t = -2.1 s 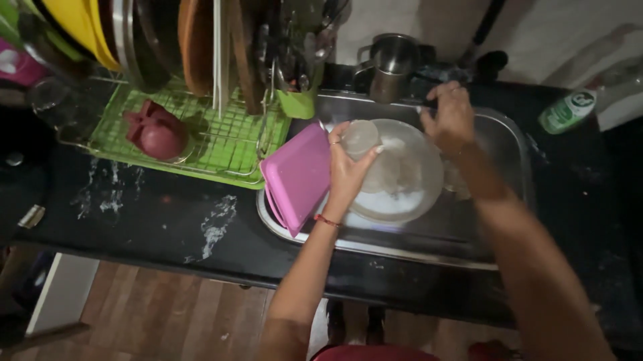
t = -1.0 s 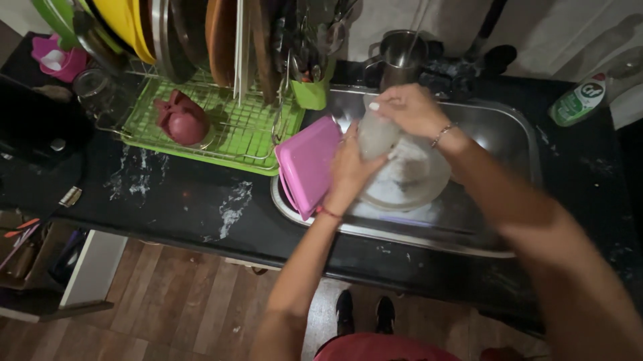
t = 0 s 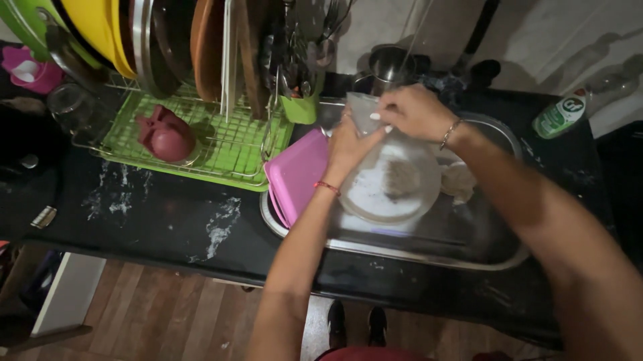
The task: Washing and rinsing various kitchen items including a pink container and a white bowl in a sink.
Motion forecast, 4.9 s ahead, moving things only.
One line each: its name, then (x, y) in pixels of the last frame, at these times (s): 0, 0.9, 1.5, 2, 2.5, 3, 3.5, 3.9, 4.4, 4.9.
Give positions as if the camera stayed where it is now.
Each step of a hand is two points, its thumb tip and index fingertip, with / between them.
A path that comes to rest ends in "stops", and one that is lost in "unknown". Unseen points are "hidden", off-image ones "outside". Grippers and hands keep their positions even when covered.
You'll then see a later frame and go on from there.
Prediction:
translucent plastic measuring cup: (365, 114) (377, 108) (393, 114) (399, 108) (413, 143) (374, 129) (370, 129) (363, 125) (375, 128) (373, 127)
left hand: (390, 128)/(353, 104) (391, 136)/(370, 114) (345, 152)/(338, 129) (352, 145)/(349, 134) (365, 128)/(371, 129) (352, 128)/(340, 132) (332, 131)/(355, 140) (330, 130)/(352, 139) (353, 139)/(362, 128) (356, 143)/(355, 132)
right hand: (377, 115)/(377, 112) (367, 116)/(376, 127) (374, 143)/(377, 140) (375, 137)/(391, 142) (448, 133)/(435, 141) (390, 110)/(383, 117) (388, 121)/(389, 113) (388, 119)/(379, 105) (387, 112)/(386, 110) (386, 122)/(386, 109)

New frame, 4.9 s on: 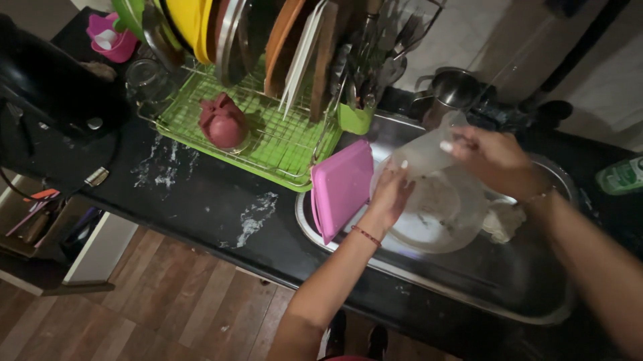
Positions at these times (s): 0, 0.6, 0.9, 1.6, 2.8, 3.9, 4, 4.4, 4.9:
translucent plastic measuring cup: (429, 150) (422, 155) (433, 145) (439, 150) (448, 149) (242, 153) (243, 152) (245, 137) (261, 134)
left hand: (407, 163)/(407, 152) (419, 192)/(395, 161) (449, 176)/(429, 125) (445, 188)/(426, 137) (442, 135)/(416, 111) (233, 191)/(188, 144) (235, 185)/(199, 137) (222, 156)/(218, 115) (248, 142)/(251, 118)
right hand: (446, 150)/(447, 135) (442, 151)/(441, 138) (435, 150)/(440, 141) (430, 174)/(448, 121) (481, 133)/(451, 141) (404, 230)/(399, 217) (404, 229)/(399, 216) (404, 226)/(403, 214) (402, 223)/(399, 212)

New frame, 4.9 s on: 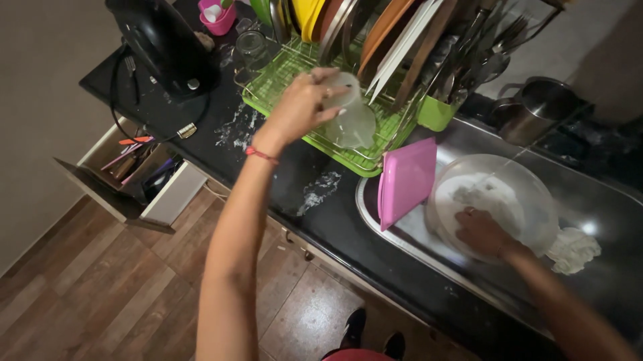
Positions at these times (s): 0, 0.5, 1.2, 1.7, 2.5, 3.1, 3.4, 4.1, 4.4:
pink plastic cutting board: (407, 180) (412, 182) (482, 193) (572, 197) (525, 156) (513, 162) (515, 216) (563, 205) (538, 191)
left hand: (340, 115)/(347, 94) (409, 199)/(395, 200) (433, 165)/(430, 181) (466, 171)/(464, 187) (531, 100)/(533, 93) (523, 156)/(542, 124) (488, 222)/(508, 234) (464, 183)/(455, 165) (471, 157)/(484, 147)
right hand: (457, 230)/(456, 219) (459, 230)/(457, 219) (558, 197)/(541, 198) outside (573, 204)/(557, 204) (570, 178)/(532, 183) (625, 201)/(578, 196) outside (597, 242)/(600, 228)

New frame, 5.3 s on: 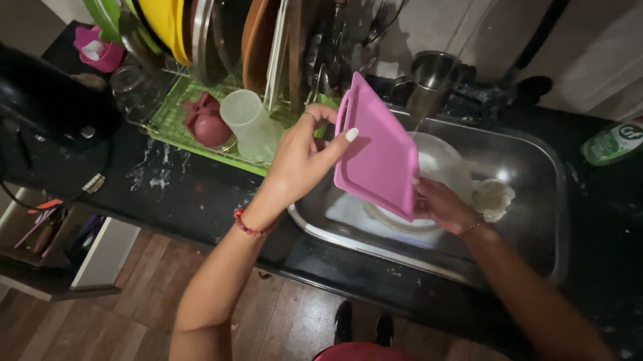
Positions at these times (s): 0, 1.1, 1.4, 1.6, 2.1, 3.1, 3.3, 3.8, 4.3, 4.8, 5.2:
pink plastic cutting board: (376, 148) (376, 176) (263, 45) (240, 3) (229, 30) (227, 52) stops
purple straw: hidden hidden hidden hidden hidden hidden hidden hidden (440, 156) (412, 126) (417, 130)
white soapy dishcloth: hidden hidden hidden hidden hidden (441, 139) (450, 149) (407, 180) (404, 184) stops
left hand: (351, 138)/(339, 125) (238, 221)/(239, 233) (169, 147)/(170, 170) (197, 105)/(185, 98) (222, 66)/(208, 63) (417, 175)/(413, 164) (407, 167)/(405, 159) (401, 184)/(397, 180) (421, 158)/(433, 153) (416, 131)/(418, 125) (419, 135)/(422, 129)
right hand: (412, 177)/(403, 185) (465, 203)/(475, 163) (452, 185)/(447, 177) (439, 194)/(432, 176) (407, 205)/(406, 184) (449, 117)/(459, 104) (474, 149)/(484, 138) (435, 242)/(434, 230) (459, 185)/(448, 179) (401, 159)/(396, 157) (405, 163)/(398, 158)

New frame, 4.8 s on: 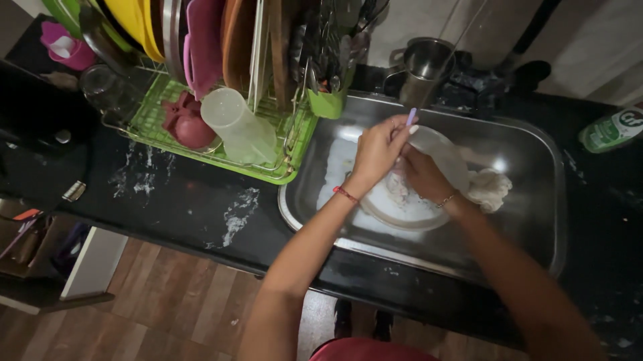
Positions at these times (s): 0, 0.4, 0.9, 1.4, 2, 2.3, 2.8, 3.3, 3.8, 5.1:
purple straw: (409, 122) (413, 126) (393, 122) (394, 130) (420, 136) (430, 146) (414, 180) (402, 147) (400, 130) (389, 126)
white soapy dishcloth: (399, 187) (399, 185) (405, 170) (411, 155) (432, 155) (412, 176) (413, 166) (397, 172) (407, 163) (409, 203)
left hand: (413, 128)/(414, 121) (416, 132)/(419, 124) (392, 136)/(397, 123) (401, 142)/(400, 142) (402, 173)/(398, 175) (402, 179)/(400, 182) (396, 201)/(392, 211) (376, 186)/(376, 187) (405, 137)/(398, 129) (394, 117)/(387, 112)
right hand: (397, 155)/(392, 152) (401, 158)/(394, 153) (402, 196)/(397, 178) (416, 161)/(418, 145) (436, 144)/(431, 143) (410, 162)/(417, 154) (429, 152)/(432, 150) (404, 158)/(398, 151) (401, 164)/(403, 157) (440, 166)/(437, 161)

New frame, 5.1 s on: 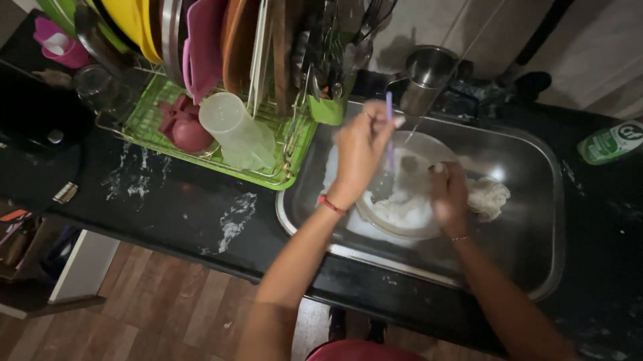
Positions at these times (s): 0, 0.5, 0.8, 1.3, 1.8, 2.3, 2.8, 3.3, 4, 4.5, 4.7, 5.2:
purple straw: (390, 130) (400, 138) (397, 131) (414, 129) (416, 116) (421, 49) (375, 4) (372, 35) (356, 42) stops
white soapy dishcloth: (407, 208) (405, 170) (414, 172) hidden hidden hidden hidden hidden hidden (408, 180) (401, 181) (403, 158)
crumpled beige rag: (487, 199) (487, 199) (487, 199) (487, 199) (487, 199) (487, 199) (487, 199) (487, 199) (487, 199) (475, 197) (480, 204) (486, 185)
left hand: (394, 122)/(388, 117) (408, 136)/(402, 132) (396, 119)/(396, 112) (411, 136)/(414, 129) (414, 130)/(416, 120) (382, 147)/(386, 142) (359, 158)/(364, 154) (355, 160)/(358, 158) (401, 212)/(411, 207) (417, 204)/(418, 183) (406, 192)/(405, 192) (399, 129)/(397, 132)
right hand: (439, 171)/(436, 166) (399, 170)/(405, 158) (410, 173)/(412, 162) (419, 149)/(420, 130) (413, 120)/(420, 114) (452, 21)/(459, 14) outside (383, 5)/(388, 2) (419, 85)/(425, 73) (466, 210)/(468, 189) (475, 204)/(482, 186) (483, 178)/(487, 167)

